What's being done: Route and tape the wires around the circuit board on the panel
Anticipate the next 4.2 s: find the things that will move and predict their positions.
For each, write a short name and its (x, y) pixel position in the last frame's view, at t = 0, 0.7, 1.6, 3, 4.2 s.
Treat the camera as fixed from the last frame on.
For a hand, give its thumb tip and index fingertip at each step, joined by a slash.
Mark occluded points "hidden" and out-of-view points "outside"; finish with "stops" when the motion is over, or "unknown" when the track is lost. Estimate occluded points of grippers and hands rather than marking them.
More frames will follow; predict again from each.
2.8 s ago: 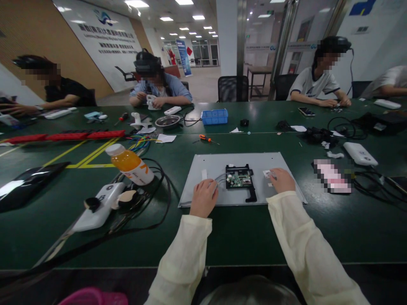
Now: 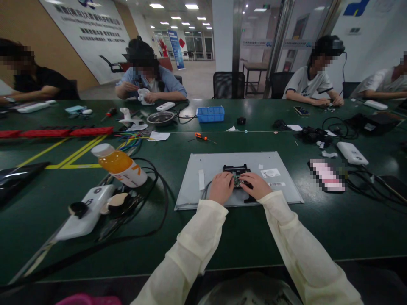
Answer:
short white tape strip: hidden hidden hidden (268, 174) (254, 184)
left hand: (233, 180)/(235, 177) (233, 181)/(234, 178) (232, 182)/(234, 180) (233, 181)/(235, 178) (251, 194)/(254, 186)
right hand: (242, 185)/(238, 179) (262, 170)/(262, 170) (234, 165)/(233, 165) (272, 174)/(270, 170) (256, 183)/(257, 182)

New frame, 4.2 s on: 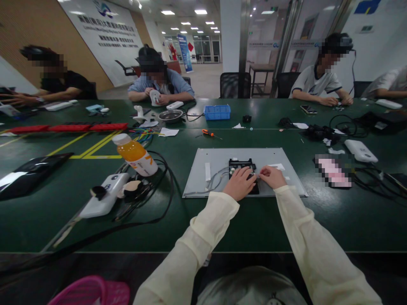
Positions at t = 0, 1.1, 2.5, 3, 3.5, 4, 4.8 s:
long white tape strip: (207, 171) hidden (216, 181) stops
left hand: (254, 184)/(258, 177) (222, 168)/(223, 159) (210, 174)/(211, 168) (218, 184)/(219, 182) (219, 184)/(216, 177) stops
right hand: (259, 175)/(261, 174) (261, 171)/(260, 172) (247, 183)/(241, 176) (222, 207)/(220, 188) (222, 210)/(220, 189) (225, 209)/(222, 190) (226, 208)/(222, 191)

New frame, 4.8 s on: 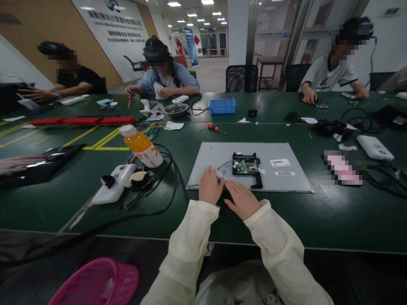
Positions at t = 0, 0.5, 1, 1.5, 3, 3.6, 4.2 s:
long white tape strip: (220, 175) (221, 175) (219, 168) (212, 165) hidden (217, 163) (217, 163)
short white tape strip: (262, 171) (262, 171) (262, 171) (262, 171) (275, 162) stops
left hand: (221, 178)/(217, 170) (222, 177)/(219, 168) (223, 181)/(226, 179) (209, 174)/(212, 173) (239, 151)/(239, 149) (238, 152)/(240, 151) (235, 145)/(238, 142)
right hand: (227, 200)/(224, 183) (228, 197)/(225, 183) (236, 193)/(230, 186) (235, 195)/(230, 189) (275, 166)/(276, 167) (279, 163)/(278, 158) (278, 163)/(275, 157)

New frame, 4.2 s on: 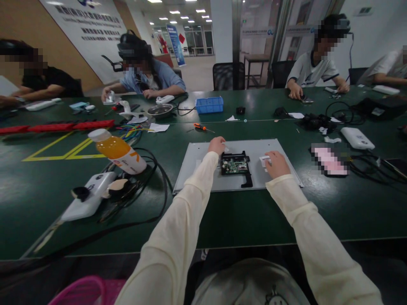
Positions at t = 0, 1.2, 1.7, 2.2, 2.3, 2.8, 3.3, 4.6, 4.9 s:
short white tape strip: (265, 158) (263, 161) (251, 167) stops
left hand: (223, 145)/(226, 142) (233, 167)/(232, 157) (239, 170)/(244, 161) (246, 177)/(251, 170) (245, 177)/(251, 170) (246, 176)/(251, 170) (233, 168)/(233, 161) stops
right hand: (267, 161)/(264, 155) (266, 163)/(263, 161) (255, 166)/(254, 165) (254, 167)/(252, 165) (254, 167)/(252, 165) (253, 169)/(251, 169) (249, 154)/(246, 153) (228, 152)/(229, 152) (230, 151)/(231, 151)

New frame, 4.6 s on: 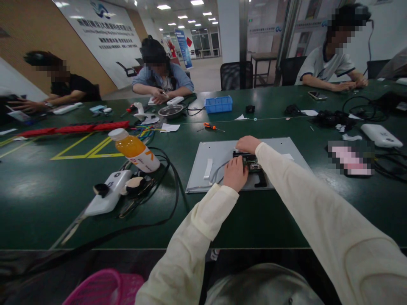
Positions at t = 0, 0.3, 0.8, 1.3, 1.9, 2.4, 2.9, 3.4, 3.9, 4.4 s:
long white tape strip: (209, 168) (209, 168) (209, 168) (209, 168) (209, 168) (209, 160) (210, 166) (216, 158) (221, 171) (220, 172)
left hand: (245, 167)/(243, 159) (245, 167)/(243, 157) (245, 167)/(243, 156) (246, 168)/(244, 157) (246, 168)/(245, 158) (210, 156)/(213, 151) (209, 162)/(211, 160) (210, 150)/(209, 150) (217, 163)/(217, 164) (215, 164)/(215, 161)
right hand: (240, 150)/(240, 150) (241, 148)/(242, 149) (242, 147)/(242, 148) (240, 150)/(241, 151) (246, 150)/(243, 149) (244, 171)/(237, 169) (242, 180)/(235, 179) (242, 180)/(232, 177) (234, 189)/(226, 178) (230, 197)/(224, 185)

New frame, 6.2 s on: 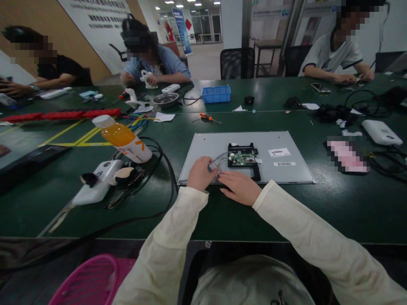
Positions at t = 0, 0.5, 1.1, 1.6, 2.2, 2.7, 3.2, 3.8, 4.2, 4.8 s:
long white tape strip: (214, 169) (215, 169) (216, 169) (216, 169) (207, 158) (206, 157) (207, 157) (207, 157) hidden hidden
short white tape strip: (259, 161) (259, 161) (259, 161) (259, 161) (260, 160) (268, 154) (274, 152) (273, 152) (270, 152) (275, 149)
left hand: (217, 168)/(214, 165) (217, 167)/(215, 164) (217, 164)/(219, 162) (225, 178)/(223, 173) (211, 165)/(212, 165) (213, 167)/(214, 168) (209, 166)/(211, 166) (207, 162)/(205, 168) (222, 150)/(224, 149) (235, 144)/(234, 145)
right hand: (222, 191)/(216, 182) (223, 190)/(217, 183) (225, 187)/(219, 181) (266, 154)/(262, 151) (261, 162)/(261, 159) (273, 155)/(272, 154) (279, 151)/(275, 149) (277, 150)/(273, 149) (267, 151)/(263, 148) (271, 147)/(267, 147)

